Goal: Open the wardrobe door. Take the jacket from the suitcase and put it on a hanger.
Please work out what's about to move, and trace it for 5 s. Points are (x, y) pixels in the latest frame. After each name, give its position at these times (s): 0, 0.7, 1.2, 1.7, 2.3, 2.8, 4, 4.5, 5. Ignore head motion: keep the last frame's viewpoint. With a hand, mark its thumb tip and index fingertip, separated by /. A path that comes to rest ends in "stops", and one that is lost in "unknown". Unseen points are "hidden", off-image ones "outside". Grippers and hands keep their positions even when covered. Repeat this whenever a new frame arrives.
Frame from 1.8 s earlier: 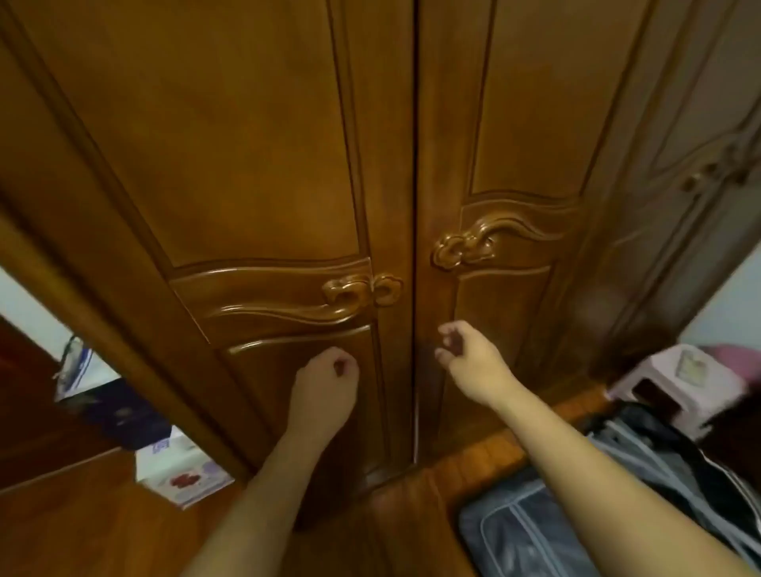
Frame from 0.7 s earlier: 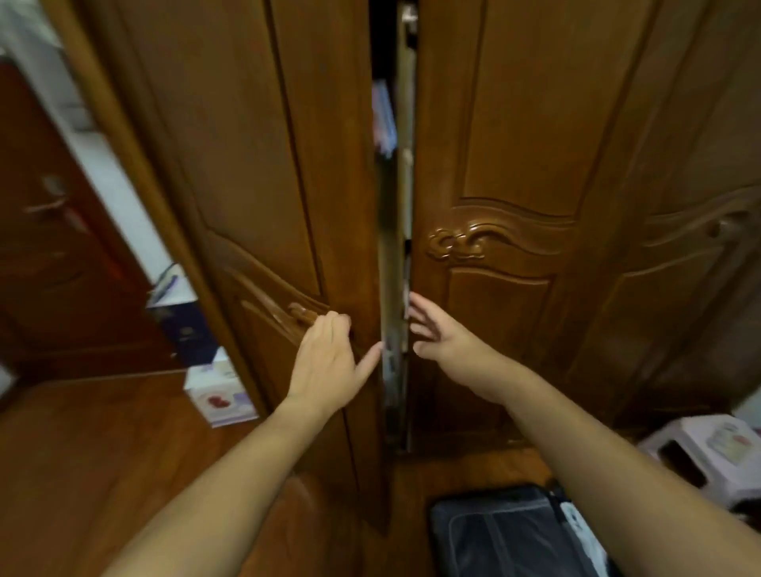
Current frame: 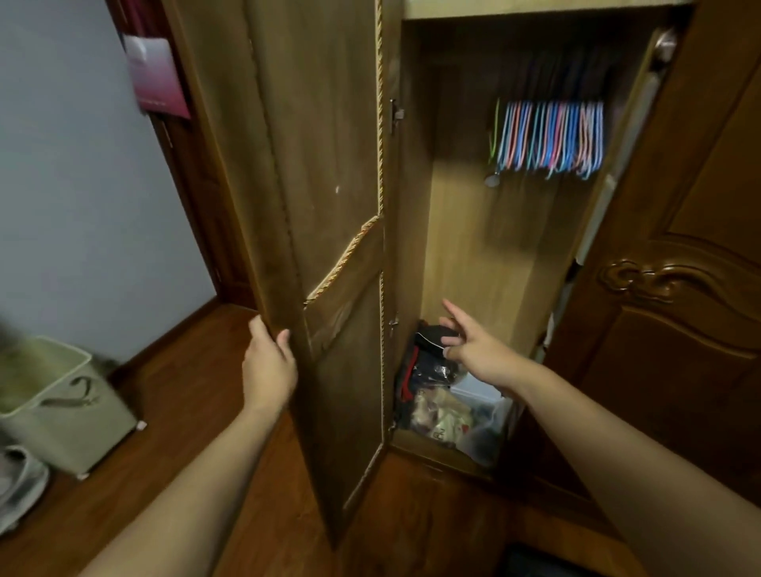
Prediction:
brown wooden wardrobe door: (319, 220) (357, 178) (357, 178) (357, 178) (357, 178) (357, 178) hidden hidden hidden
green wire hanger: (495, 131) (495, 131) (495, 131) (492, 114) (483, 168) outside outside outside outside
left hand: (284, 330)/(270, 316) (470, 171)/(482, 167) (500, 127)/(492, 125) (494, 117)/(496, 124) (494, 192)/(498, 184) outside outside outside outside
right hand: (445, 355)/(441, 299) (553, 212)/(559, 159) (646, 112)/(713, 66) (639, 125)/(708, 76) (621, 160)/(668, 123) outside outside outside outside

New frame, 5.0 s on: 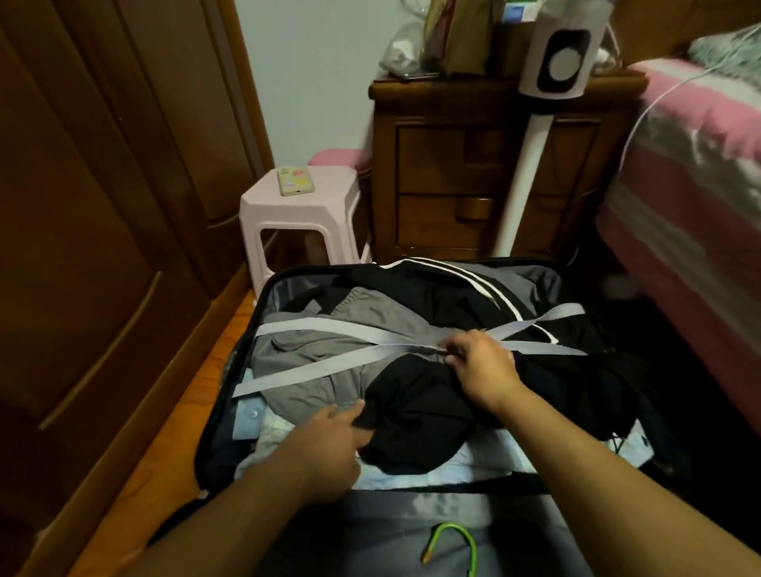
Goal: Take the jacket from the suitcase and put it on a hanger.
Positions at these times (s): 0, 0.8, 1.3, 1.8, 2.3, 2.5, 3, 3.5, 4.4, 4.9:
black and gray hooded jacket: (410, 363) (410, 363) (410, 363) (410, 363) (410, 363) (410, 363) (410, 363) (428, 340) (417, 442) (425, 512)
gray suitcase strap with buckle: (351, 343) (351, 343) (330, 338) (312, 339) (321, 356) (317, 362) (218, 367) stops
gray suitcase strap with buckle: (523, 335) (522, 330) (534, 324) (532, 356) (529, 361) (529, 364) (606, 339) (593, 322) stops
left hand: (356, 453)/(372, 435) (423, 425)/(428, 380) (423, 425)/(429, 381) (422, 371)/(429, 362) (429, 388)/(431, 393) (402, 368)/(405, 379) (345, 449)/(351, 379) (344, 333)/(348, 341) (294, 491)/(307, 472) (329, 490)/(324, 462)
right hand: (449, 352)/(439, 336) (442, 338)/(433, 326) (413, 339)/(420, 351) (437, 395)/(439, 404) (439, 395)/(430, 402) (440, 391)/(437, 407) (643, 382)/(659, 397) (593, 377)/(582, 328) outside/(501, 491) outside

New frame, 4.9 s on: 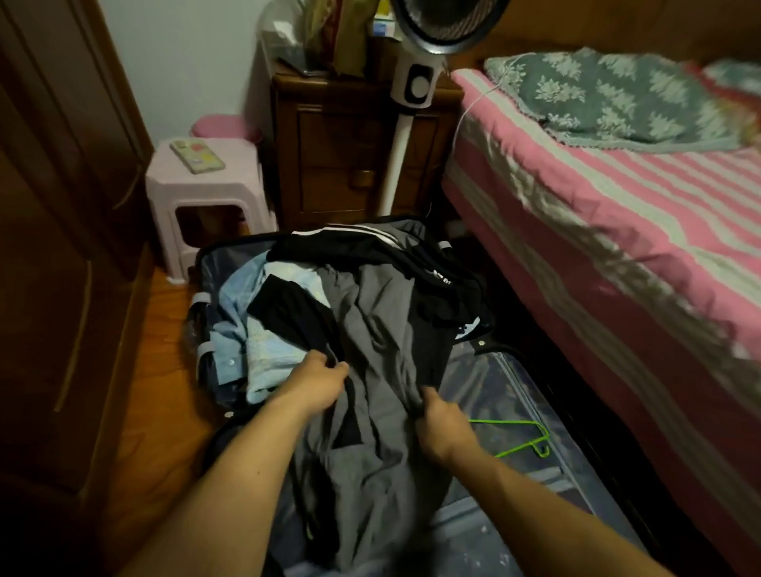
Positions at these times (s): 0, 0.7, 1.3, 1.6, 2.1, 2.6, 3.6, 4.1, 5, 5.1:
green wire hanger: (505, 438) (505, 438) (505, 438) (505, 438) (505, 438) (505, 438) (505, 438) (428, 499) (449, 374) (435, 391)
black and gray hooded jacket: (375, 381) (385, 407) (449, 263) (461, 342) (404, 380) (376, 360) (385, 369) (395, 371) (406, 383) (410, 397)
left hand: (347, 360)/(330, 356) (413, 448)/(394, 436) (278, 180)/(239, 151) (547, 363)/(472, 317) (328, 275)/(330, 268) (349, 452)/(310, 438) (324, 390)/(269, 386) (318, 377)/(304, 372) (412, 373)/(408, 370) (471, 437)/(447, 444)
right hand: (420, 418)/(424, 390) (479, 399)/(480, 361) (604, 119)/(574, 130) (563, 226)/(524, 224) (566, 346)/(583, 352) (515, 410)/(495, 390) (491, 398)/(484, 394) (428, 461)/(433, 450) (461, 336)/(476, 355) (444, 345)/(457, 363)

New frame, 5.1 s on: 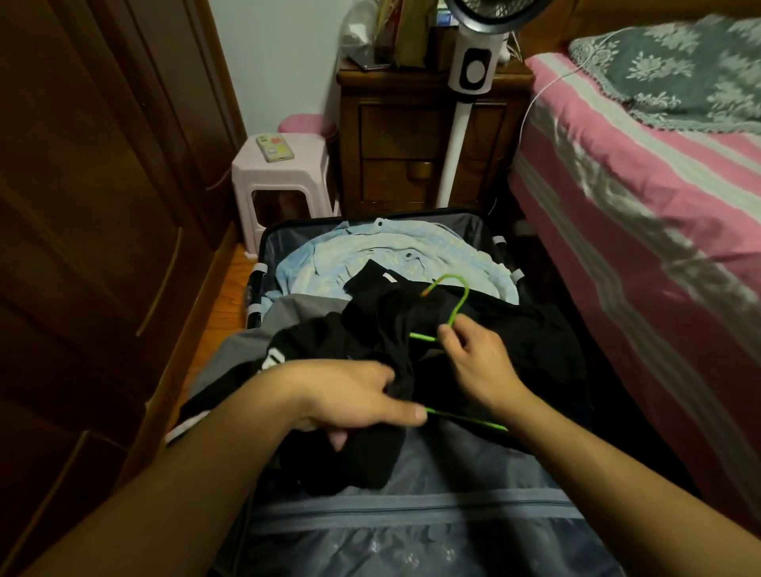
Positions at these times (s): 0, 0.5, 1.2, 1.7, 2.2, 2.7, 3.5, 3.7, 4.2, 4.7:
green wire hanger: (438, 375) (427, 370) (384, 307) hidden hidden outside hidden hidden outside outside
black and gray hooded jacket: (386, 363) (379, 379) (354, 324) hidden hidden hidden hidden hidden hidden hidden
left hand: (429, 407)/(408, 411) (378, 355)/(384, 344) (314, 239)/(312, 242) unknown
right hand: (442, 324)/(454, 344) (428, 330)/(439, 350) (594, 223)/(587, 241) unknown

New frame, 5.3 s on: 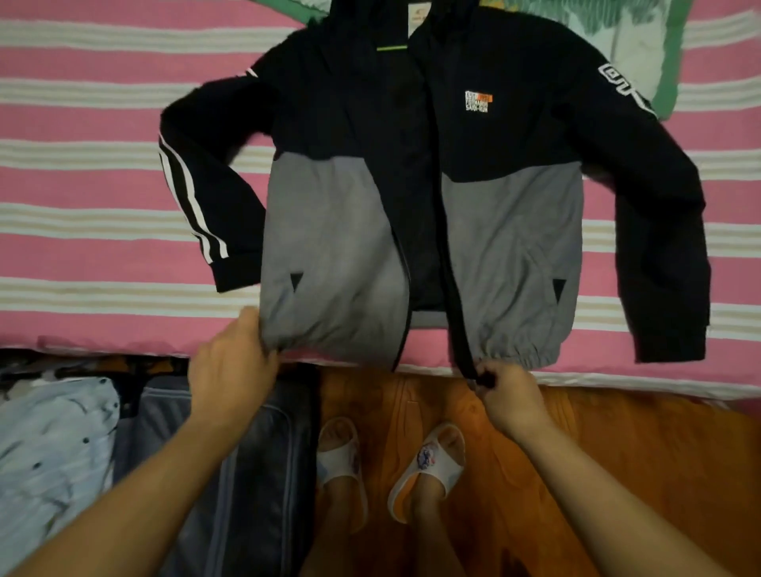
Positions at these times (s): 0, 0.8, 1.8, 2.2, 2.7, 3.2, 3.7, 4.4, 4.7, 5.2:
black and gray hooded jacket: (422, 173) (405, 191) (394, 190) (393, 188) (390, 187) (390, 187) (389, 180) (377, 178) (372, 182) (387, 173)
left hand: (269, 338)/(255, 331) (393, 379)/(398, 371) (400, 362)/(398, 361) (401, 368)/(393, 377) (400, 375)/(394, 386) (387, 370)/(380, 367) (379, 357)/(385, 353) (373, 367)/(384, 375) (347, 357)/(359, 386) (350, 384)/(349, 405)
right hand: (477, 388)/(466, 373) (426, 407)/(421, 398) (408, 390)/(402, 377) (405, 393)/(399, 384) (404, 390)/(397, 384) (415, 363)/(431, 360) (395, 364)/(406, 354) (385, 372)/(391, 370) (361, 366)/(365, 368) (406, 231)/(411, 229)

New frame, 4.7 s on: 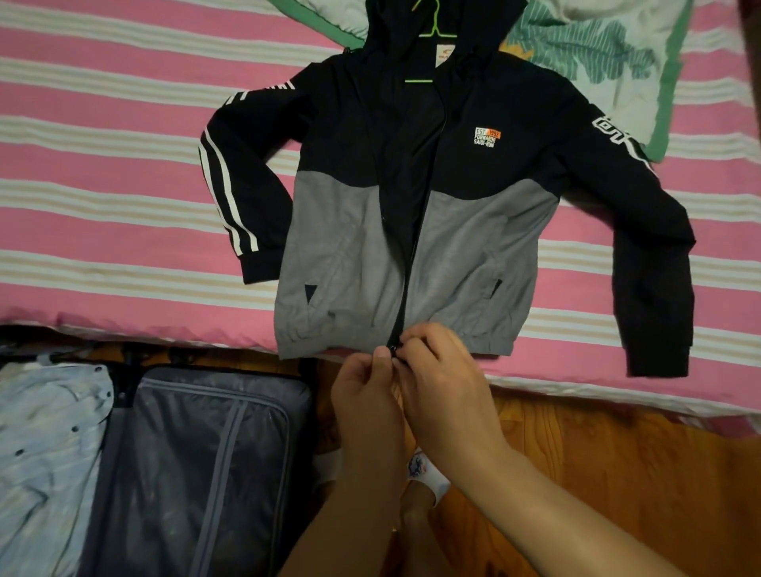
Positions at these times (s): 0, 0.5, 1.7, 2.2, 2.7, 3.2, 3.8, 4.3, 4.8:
green wire hanger: (428, 54) (428, 54) (428, 54) (432, 31) outside hidden hidden hidden hidden
black and gray hooded jacket: (414, 190) (420, 181) (437, 151) (428, 162) outside hidden hidden hidden hidden
left hand: (381, 346)/(394, 372) (378, 373)/(379, 392) (441, 148)/(427, 156) (402, 181)/(397, 155) outside unknown
right hand: (399, 353)/(400, 356) (438, 237)/(443, 236) (443, 48)/(453, 48) (427, 33)/(437, 43) outside unknown

